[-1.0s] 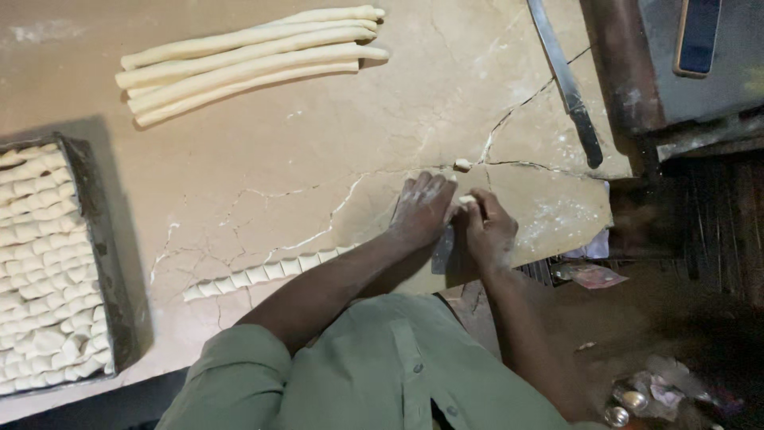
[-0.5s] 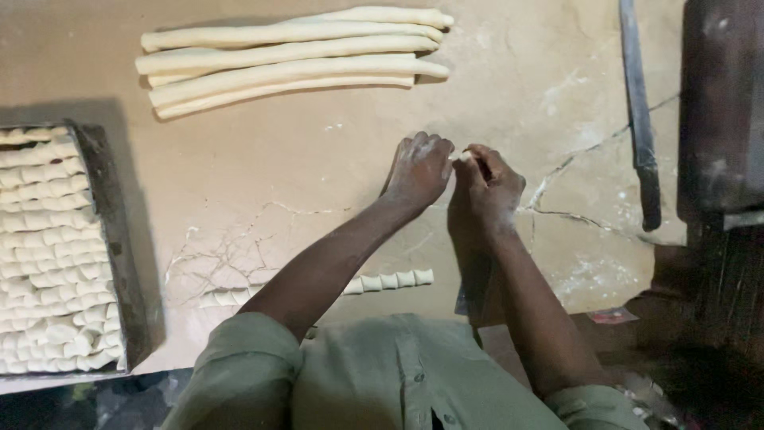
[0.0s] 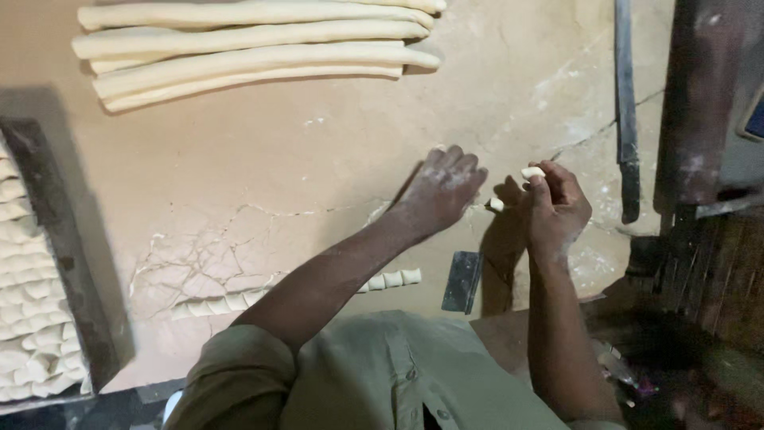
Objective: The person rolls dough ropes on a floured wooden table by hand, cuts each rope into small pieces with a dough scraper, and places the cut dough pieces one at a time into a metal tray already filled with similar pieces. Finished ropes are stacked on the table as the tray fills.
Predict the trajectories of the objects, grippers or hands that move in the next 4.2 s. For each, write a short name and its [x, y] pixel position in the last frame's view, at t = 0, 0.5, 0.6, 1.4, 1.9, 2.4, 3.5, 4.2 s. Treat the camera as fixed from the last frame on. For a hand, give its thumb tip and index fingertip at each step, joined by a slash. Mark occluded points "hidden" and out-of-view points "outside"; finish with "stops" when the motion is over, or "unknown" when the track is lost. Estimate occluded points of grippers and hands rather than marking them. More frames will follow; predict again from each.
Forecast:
metal dough scraper: [462, 282] [450, 267] [448, 264] [429, 240] [498, 226] [501, 239] stops
row of cut dough pieces: [265, 297] [265, 297] [265, 297] [265, 297] [265, 297] [265, 297] [265, 297] [225, 277]
small dough piece: [532, 173] [446, 223] [440, 225] [446, 223] [446, 223] [405, 217] [398, 136] [323, 199]
small dough piece: [495, 204] [411, 220] [406, 215] [414, 230] [382, 216] [392, 217] hidden hidden
left hand: [473, 195]/[474, 173] [416, 222]/[406, 213] [406, 223]/[396, 208] [414, 240]/[410, 231] [383, 225]/[382, 212] [397, 221]/[398, 205] [161, 239]/[153, 222] [248, 266]/[233, 243]
right hand: [533, 176]/[537, 163] [455, 215]/[457, 207] [443, 214]/[447, 208] [424, 251]/[441, 232] [501, 217]/[515, 215] [416, 218]/[405, 207] [389, 166]/[402, 116] [288, 261]/[291, 234]

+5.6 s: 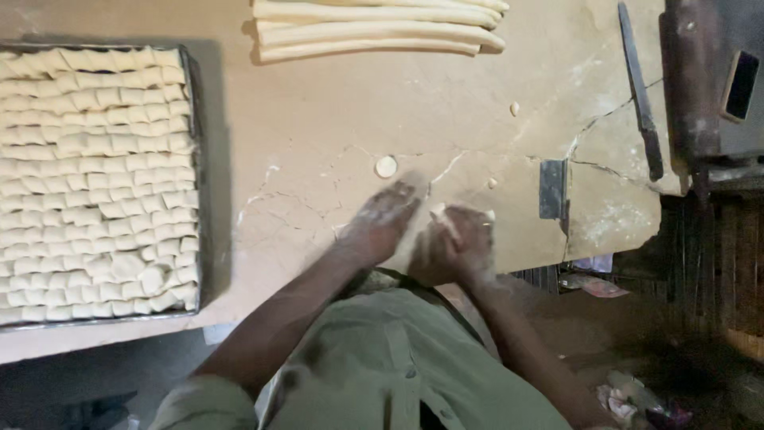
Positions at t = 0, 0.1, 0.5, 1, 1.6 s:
row of cut dough pieces: [437, 215] [471, 219] [383, 219] [25, 40] [38, 37]
small dough piece: [386, 166] [386, 166] [386, 166] [216, 121] [114, 100]
left hand: [396, 215]/[415, 191] [432, 236]/[455, 210] [378, 223]/[380, 202] [100, 83]/[81, 47] [311, 107]/[302, 46]
right hand: [437, 230]/[440, 216] [476, 225]/[484, 206] [414, 216]/[416, 190] [228, 125]/[228, 106] [401, 188]/[420, 153]

